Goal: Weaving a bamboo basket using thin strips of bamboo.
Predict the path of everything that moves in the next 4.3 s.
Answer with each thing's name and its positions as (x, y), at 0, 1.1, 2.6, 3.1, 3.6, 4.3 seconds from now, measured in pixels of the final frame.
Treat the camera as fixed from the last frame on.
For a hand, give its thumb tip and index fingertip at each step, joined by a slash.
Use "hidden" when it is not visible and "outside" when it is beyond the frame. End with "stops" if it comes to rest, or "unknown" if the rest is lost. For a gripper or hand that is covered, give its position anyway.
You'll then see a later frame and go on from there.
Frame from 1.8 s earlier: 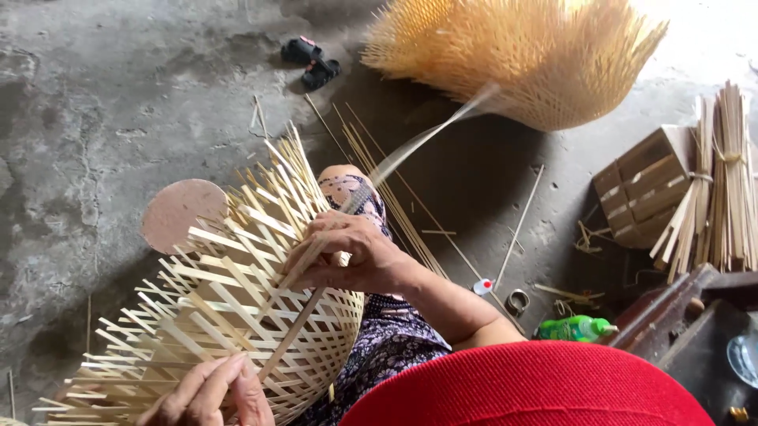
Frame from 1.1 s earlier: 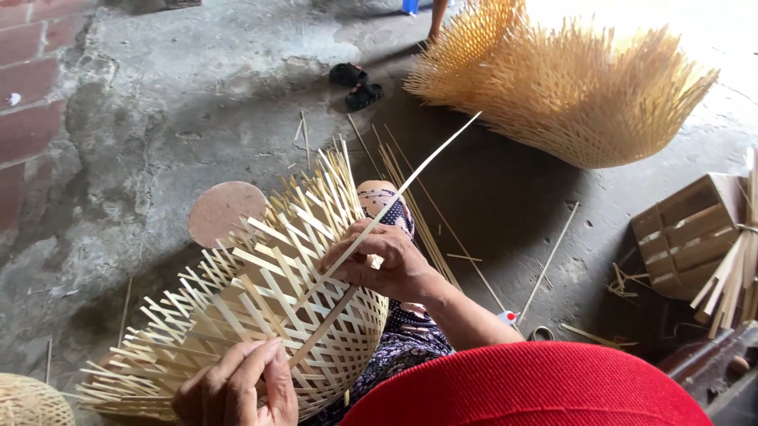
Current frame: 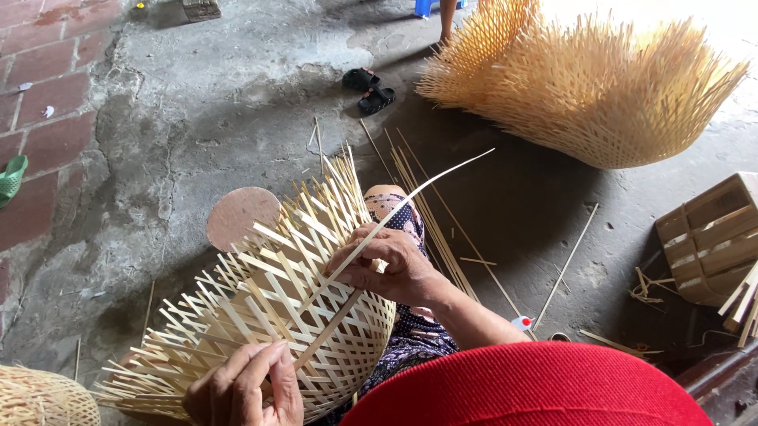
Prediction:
partly woven bamboo basket: (275, 308) (273, 310) (253, 317) (256, 316) (247, 318) (269, 304)
long thin bamboo strip: (379, 227) (372, 239) (371, 270) (401, 277) (334, 282) hidden
right hand: (337, 278)/(327, 268) (342, 281)/(334, 272) (308, 300)/(315, 285) (306, 296)/(317, 284) (349, 304)/(343, 285) (325, 267)/(333, 239)

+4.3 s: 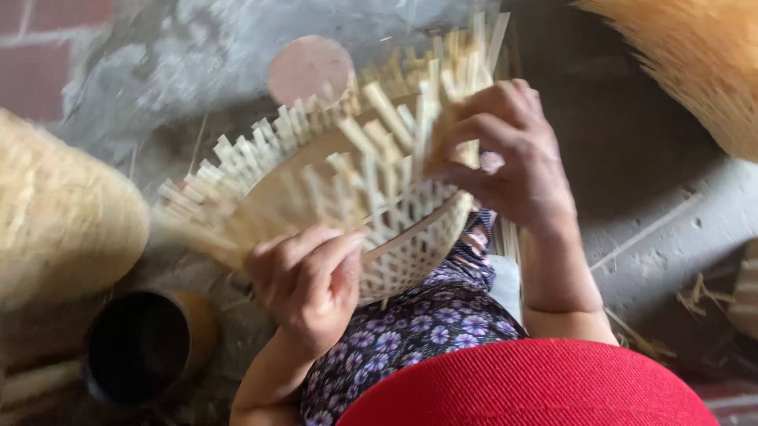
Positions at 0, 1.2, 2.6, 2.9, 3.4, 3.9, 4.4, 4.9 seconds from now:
partly woven bamboo basket: (353, 189) (356, 197) (341, 171) (378, 174) (337, 186) (330, 190) (324, 196) (319, 200)
long thin bamboo strip: hidden (455, 138) (402, 128) (423, 123) (488, 109) (485, 115) (473, 112) (470, 119)
left hand: (361, 243)/(352, 242) (343, 255)/(334, 242) (317, 233)/(307, 230) (367, 228)/(367, 230) (366, 240)/(358, 238) (363, 233)/(359, 234) (369, 234)/(358, 235) (366, 231)/(354, 237)
right hand: (423, 168)/(446, 138) (550, 352)/(503, 338) (625, 300)/(583, 269) (546, 270)/(519, 251) (397, 185)/(391, 156) (389, 196)/(382, 160) (370, 201)/(381, 176) (371, 208)/(380, 195)

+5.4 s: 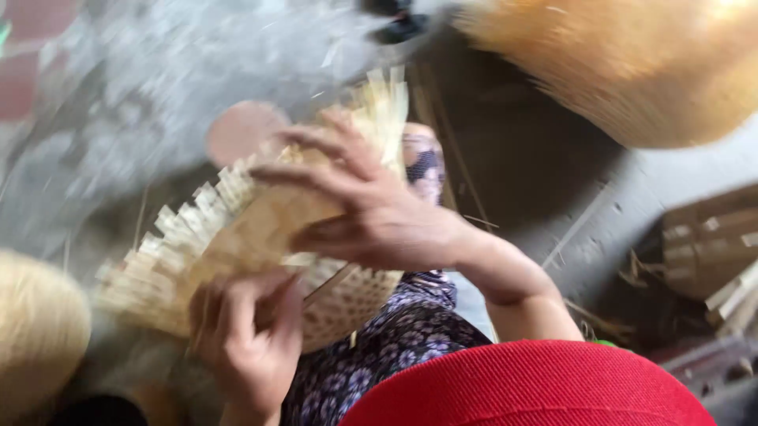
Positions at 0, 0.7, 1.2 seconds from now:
partly woven bamboo basket: (284, 243) (266, 247) (259, 251)
left hand: (308, 279)/(289, 269) (297, 284)/(274, 280) (300, 286)/(241, 273)
right hand: (300, 257)/(284, 228) (287, 261)/(288, 254) (315, 253)/(310, 238)

